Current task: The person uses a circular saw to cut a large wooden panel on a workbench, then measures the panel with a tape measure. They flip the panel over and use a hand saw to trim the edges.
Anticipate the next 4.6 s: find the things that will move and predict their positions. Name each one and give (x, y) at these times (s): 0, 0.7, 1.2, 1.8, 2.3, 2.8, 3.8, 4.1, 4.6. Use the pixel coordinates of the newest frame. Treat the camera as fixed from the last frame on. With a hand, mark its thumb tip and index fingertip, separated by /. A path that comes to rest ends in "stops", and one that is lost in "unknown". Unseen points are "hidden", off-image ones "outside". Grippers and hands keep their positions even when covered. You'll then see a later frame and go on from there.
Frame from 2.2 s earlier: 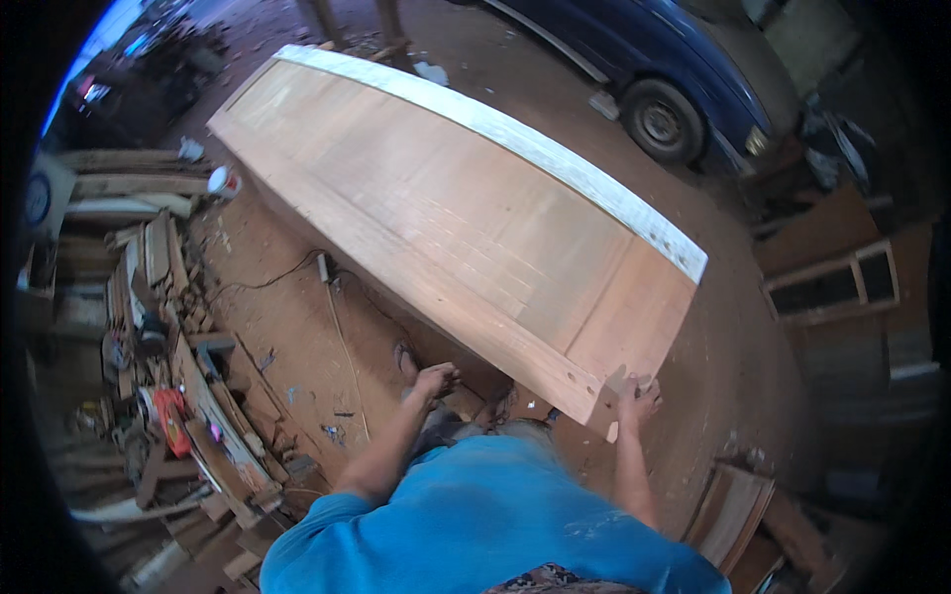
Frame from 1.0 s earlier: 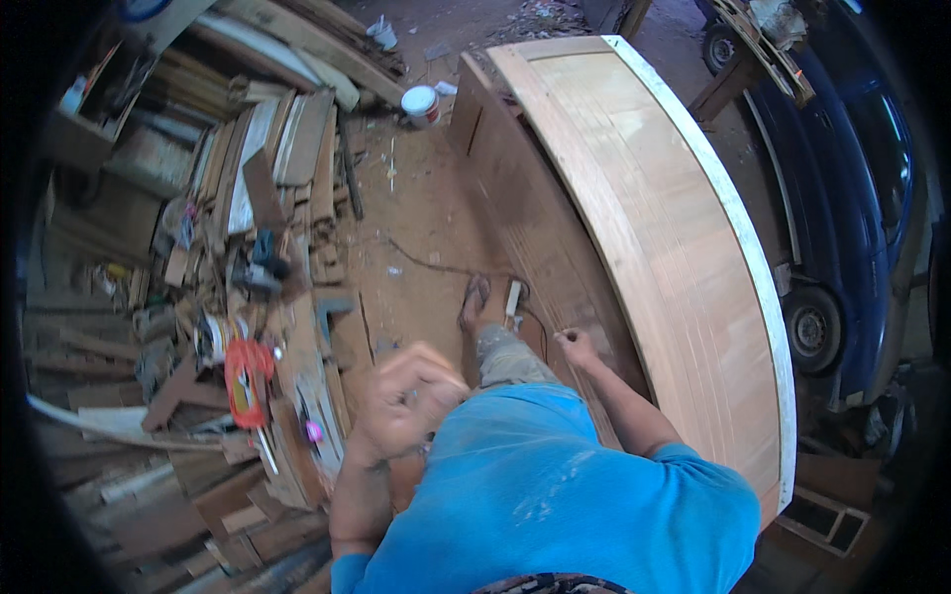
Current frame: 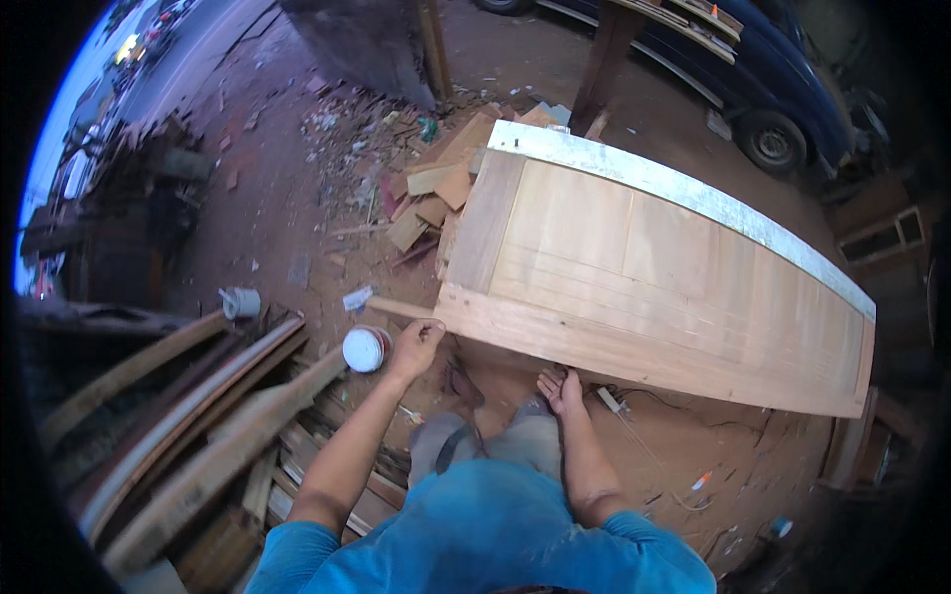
large wooden door panel with white edge: (684, 275) (655, 305) (658, 298) (683, 303) (692, 299) (698, 292) stops
left hand: (440, 328)/(435, 324) (443, 267)/(444, 277) (442, 254)/(442, 260) (454, 252)/(444, 249) (483, 225)/(467, 201) (516, 197)/(502, 177) (513, 203)/(500, 186) (514, 202)/(503, 185) (516, 198)/(504, 179)
right hand: (568, 361)/(552, 363) (552, 353)/(534, 334) (532, 330)/(511, 314) (561, 361)/(544, 348) (604, 356)/(602, 362) (678, 158)/(682, 175) unknown

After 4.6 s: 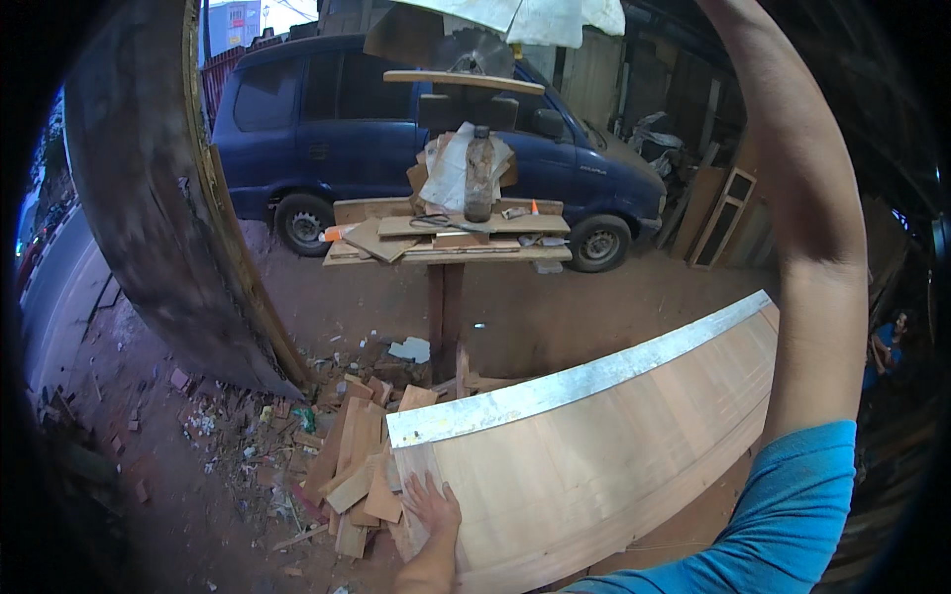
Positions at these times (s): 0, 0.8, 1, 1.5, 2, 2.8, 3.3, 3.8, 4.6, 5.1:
hand saw with black handle: hidden (542, 378) (529, 496) (543, 583) (691, 542) (776, 487) (803, 418) (812, 383) (811, 306) (801, 289)
left hand: (447, 485)/(425, 473) (447, 487)/(428, 474) (476, 550)/(502, 522) outside (680, 566)/(682, 564) (779, 507)/(769, 511) (814, 446)/(806, 442) (816, 404)/(815, 409) (778, 365)/(771, 362) (772, 368)/(765, 364)
right hand: outside (641, 422)/(629, 426) (624, 523)/(606, 541) (618, 585)/outside (714, 551)/(693, 572) (788, 515)/(778, 517) (820, 449)/(815, 454) (831, 406)/(829, 414) (813, 314)/(813, 320) (741, 250)/(738, 253)

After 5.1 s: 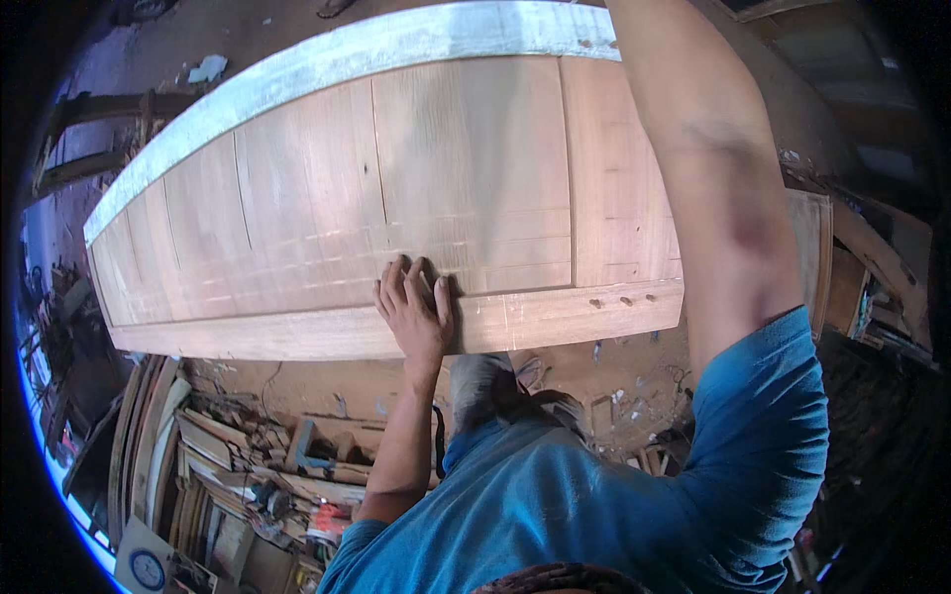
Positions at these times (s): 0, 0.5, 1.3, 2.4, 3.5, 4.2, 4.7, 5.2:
hand saw with black handle: (756, 158) (775, 67) (717, 155) (706, 127) (708, 163) (688, 123) (690, 122) (680, 81)
left hand: (439, 281)/(416, 261) (439, 281)/(418, 264) (535, 288)/(494, 295) (531, 280)/(491, 285) (519, 278)/(486, 278) (527, 278)/(494, 278) (526, 283)/(494, 285) (532, 278)/(501, 275)
right hand: outside (839, 164)/(812, 163) (761, 200)/(752, 217) (742, 164)/(737, 181) (748, 196)/(741, 211) (732, 161)/(727, 178) (732, 167)/(732, 184) (722, 122)/(720, 137)

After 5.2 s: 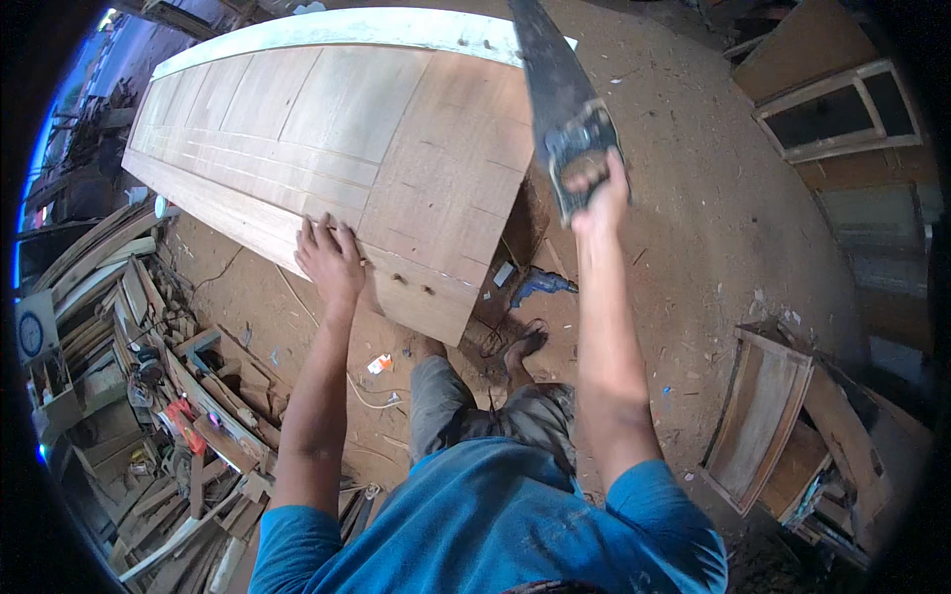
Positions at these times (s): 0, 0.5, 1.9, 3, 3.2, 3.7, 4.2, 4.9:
hand saw with black handle: (562, 97) (540, 102) (540, 111) (547, 121) (553, 176) (537, 165) (593, 216) (452, 157)
left hand: (347, 231)/(329, 217) (341, 229)/(323, 217) (341, 226)/(323, 214) (345, 227)/(325, 215) (341, 232)/(322, 222) (345, 235)/(325, 223) (412, 128)/(414, 104) (300, 200)/(295, 180)
right hand: (616, 156)/(608, 173) (599, 160)/(591, 178) (595, 160)/(588, 179) (604, 172)/(602, 197) (620, 254)/(615, 280) (605, 239)/(599, 263) (650, 361)/(624, 386) (472, 264)/(456, 280)

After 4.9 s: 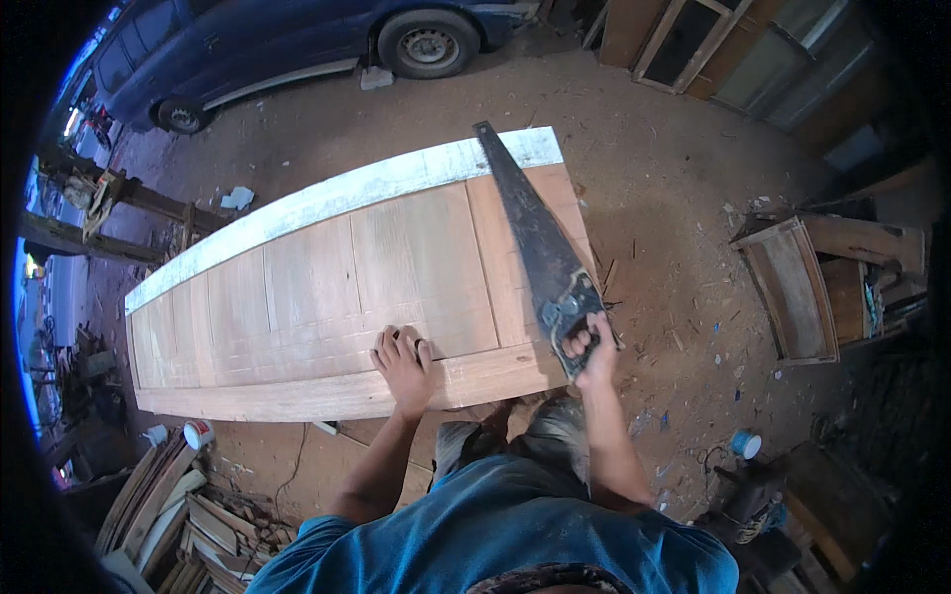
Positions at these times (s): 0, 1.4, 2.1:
hand saw with black handle: (544, 252) (556, 206) (576, 244)
right hand: (602, 313)/(596, 330) (621, 232)/(625, 253) (653, 260)/(656, 282)

